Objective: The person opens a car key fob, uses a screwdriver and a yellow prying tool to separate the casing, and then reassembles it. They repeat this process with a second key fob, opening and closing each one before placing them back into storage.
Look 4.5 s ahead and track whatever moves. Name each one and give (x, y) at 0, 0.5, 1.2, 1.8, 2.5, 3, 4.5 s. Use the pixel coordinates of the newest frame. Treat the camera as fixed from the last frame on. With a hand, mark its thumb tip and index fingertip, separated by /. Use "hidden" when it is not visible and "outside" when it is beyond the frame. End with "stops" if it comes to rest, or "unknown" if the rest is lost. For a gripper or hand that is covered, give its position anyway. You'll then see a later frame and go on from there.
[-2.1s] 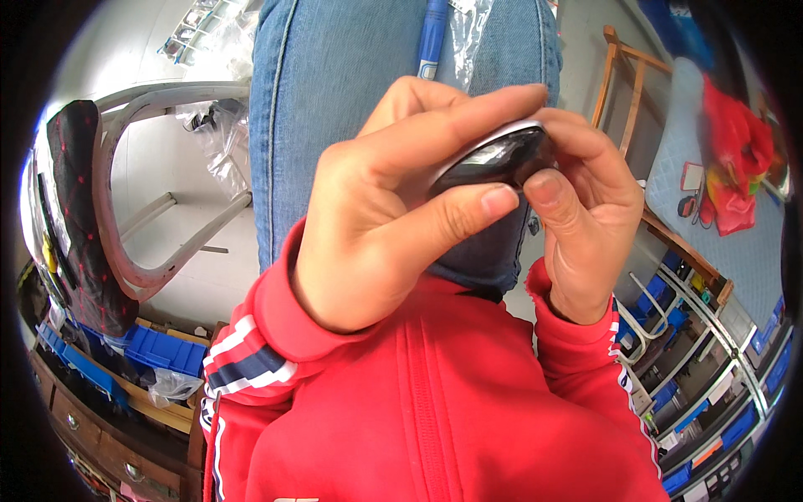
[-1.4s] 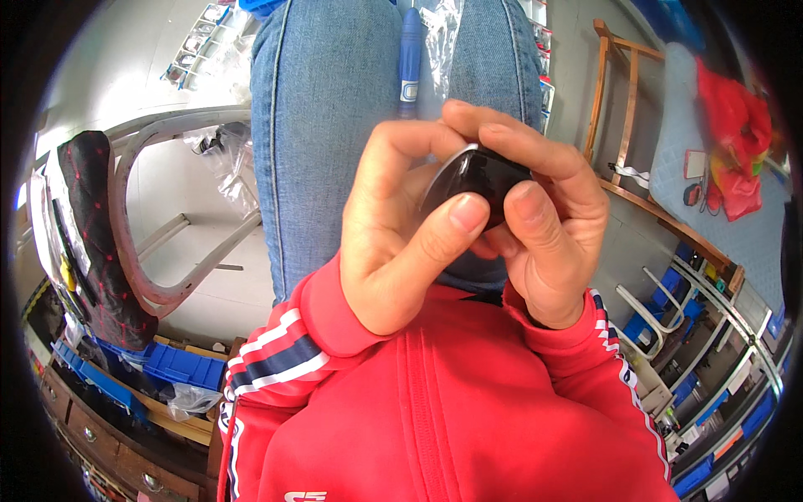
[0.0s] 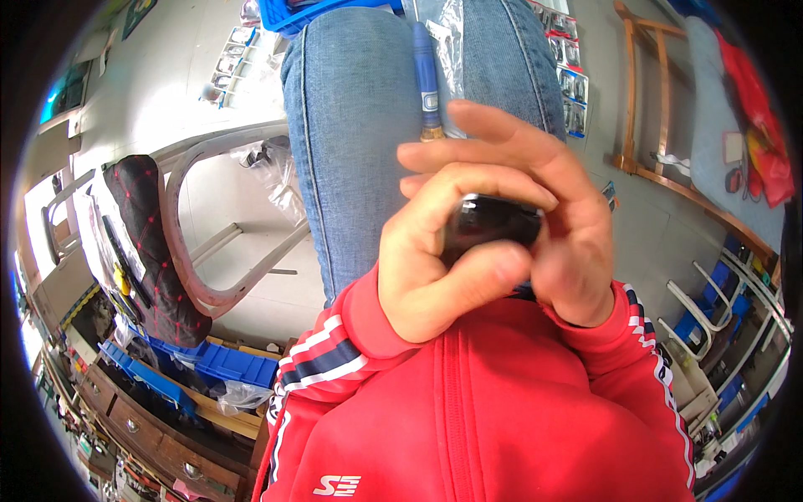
black and silver car key fob: (492, 226) (481, 240) (473, 231) (466, 234) (445, 174) (436, 134) (693, 80)
small clear zip bag with white label: (448, 53) (448, 53) (448, 53) (448, 53) (448, 53) (448, 53) (631, 6)
left hand: (525, 262)/(525, 189) (511, 271)/(506, 204) (519, 261)/(513, 192) (515, 260)/(512, 209) (460, 226)/(387, 55) (369, 143)/(388, 49) (453, 50)/(455, 26)
right hand: (536, 254)/(467, 106) (452, 281)/(414, 186) (521, 251)/(459, 179) (527, 239)/(441, 176) (518, 174)/(499, 143) (504, 179)/(485, 150) (687, 60)/(660, 17)

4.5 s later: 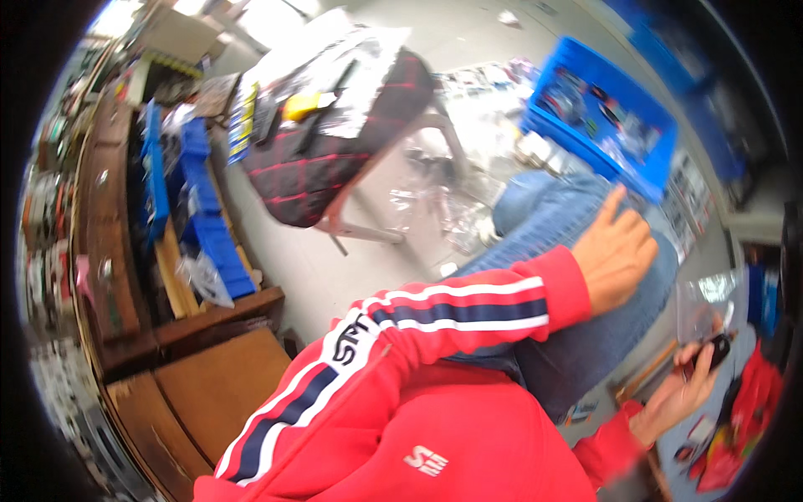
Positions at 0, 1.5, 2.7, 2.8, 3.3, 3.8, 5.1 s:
black and silver car key fob: (706, 356) (660, 324) (677, 370) (662, 372) (654, 364) (658, 345) hidden
small clear zip bag with white label: (709, 305) (628, 358) (640, 314) (644, 314) (668, 271) (669, 290) (696, 304)
left hand: (628, 262)/(641, 254) (617, 323)/(638, 325) (630, 299)/(648, 295) (629, 304)/(640, 294) (632, 314)/(672, 317) (641, 316)/(677, 308) (662, 332)/(697, 324)
right hand: (711, 345)/(717, 318) (666, 333)/(640, 317) (719, 359)/(690, 316) (705, 353)/(675, 319) (687, 350)/(675, 304) (683, 355)/(676, 307) (700, 344)/(713, 319)

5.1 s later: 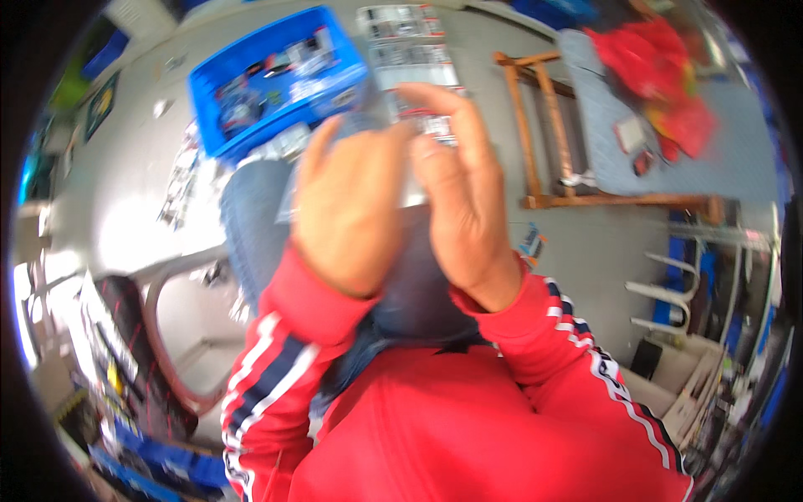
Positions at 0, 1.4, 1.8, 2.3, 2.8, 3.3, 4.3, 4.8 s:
black and silver car key fob: hidden hidden (444, 251) (423, 239) (395, 80) (408, 37) (388, 19) (390, 21)
small clear zip bag with white label: (370, 125) (376, 257) (440, 245) (424, 232) (400, 96) (408, 42) (388, 20) (390, 24)
left hand: (400, 179)/(414, 125) (395, 265)/(387, 243) (405, 255)/(389, 227) (358, 225)/(355, 207) (394, 179)/(413, 136) (292, 107)/(299, 80) (274, 81)/(284, 64) unknown
right hand: (426, 139)/(416, 97) (417, 263)/(434, 255) (488, 251)/(486, 237) (496, 217)/(491, 201) (438, 82)/(385, 95) (406, 37)/(407, 41) (384, 28)/(397, 18) (385, 22)/(394, 25)

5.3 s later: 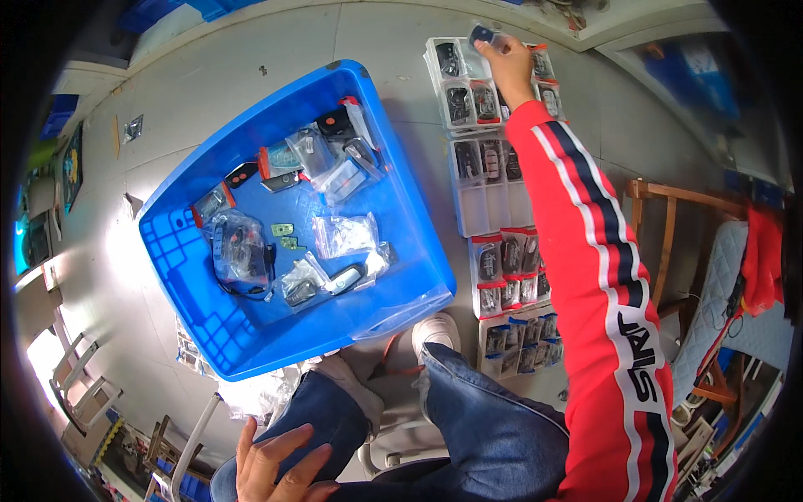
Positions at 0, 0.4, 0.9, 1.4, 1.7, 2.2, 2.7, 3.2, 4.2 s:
black and silver car key fob: (486, 39) (481, 58) (474, 58) stops
small clear zip bag with white label: (486, 41) (481, 59) (475, 58) stops
left hand: (324, 482)/(324, 449) (315, 468)/(314, 430) (319, 471)/(316, 433) (317, 474)/(313, 437) (314, 473)/(309, 435) (308, 469)/(308, 433) (312, 474)/(310, 440) outside/(306, 477) (289, 484)/(283, 446)
right hand: (478, 42)/(491, 44) (482, 48)/(496, 60) (485, 56)/(513, 46) (484, 56)/(503, 53) (494, 58)/(498, 55) (488, 62)/(488, 61) (486, 80)/(484, 63) (496, 73)/(489, 52) (497, 54)/(496, 56)

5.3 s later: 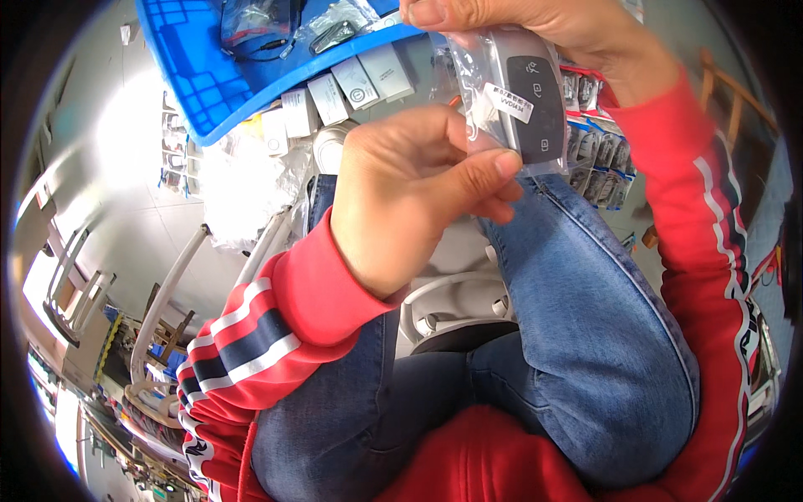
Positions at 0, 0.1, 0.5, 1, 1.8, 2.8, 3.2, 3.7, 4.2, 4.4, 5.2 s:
black and silver car key fob: (527, 95) (524, 102) (503, 92) (480, 85) (477, 85) (481, 86) (482, 87) (484, 89) (502, 87) (497, 93) (491, 100)
small clear zip bag with white label: (508, 98) (504, 106) (484, 99) (459, 93) (456, 94) (459, 95) (459, 95) (464, 95) (481, 96) (477, 101) (468, 108)
left hand: (510, 158)/(499, 160) (504, 163)/(496, 165) (512, 149)/(502, 140) (494, 129)/(503, 140) (494, 129)/(505, 143) (494, 133)/(505, 144) (499, 134)/(505, 145) (500, 148)/(494, 127) (377, 70)/(432, 72) (409, 88)/(432, 82) (402, 95)/(422, 89)
right hand: (415, 15)/(406, 10) (403, 22)/(393, 18) (376, 38)/(367, 28) outside (452, 24)/(419, 15) (450, 18)/(434, 38) (453, 19)/(448, 53) (452, 15)/(447, 56) (466, 14)/(452, 43) (463, 11)/(453, 52) (469, 29)/(463, 56)

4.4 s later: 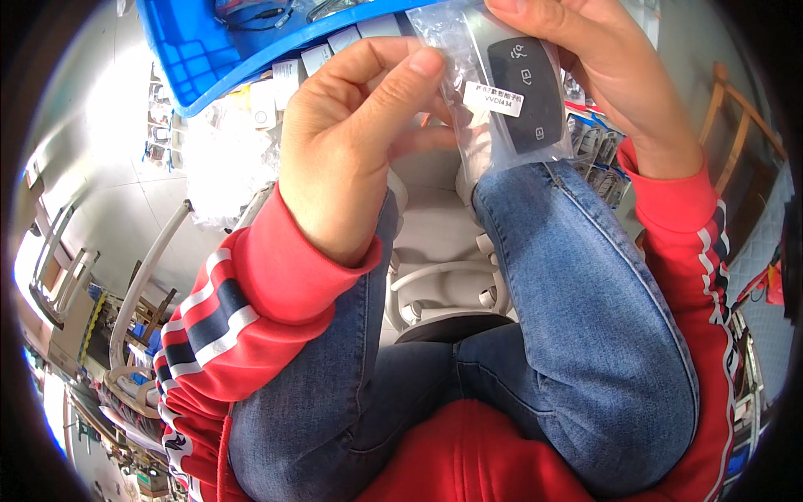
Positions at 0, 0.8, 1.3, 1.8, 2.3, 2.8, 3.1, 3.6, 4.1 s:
black and silver car key fob: (519, 78) (511, 85) (504, 51) hidden hidden hidden hidden hidden hidden
small clear zip bag with white label: (496, 84) (484, 92) (480, 57) hidden hidden hidden hidden hidden hidden
left hand: (420, 62)/(445, 57) (410, 69)/(433, 65) (505, 132)/(474, 49) (466, 111)/(465, 52) outside outside outside (427, 2)/outside outside
right hand: outside/(472, 27) (495, 3)/(482, 33) outside/(489, 18) (530, 49)/(498, 8) unknown

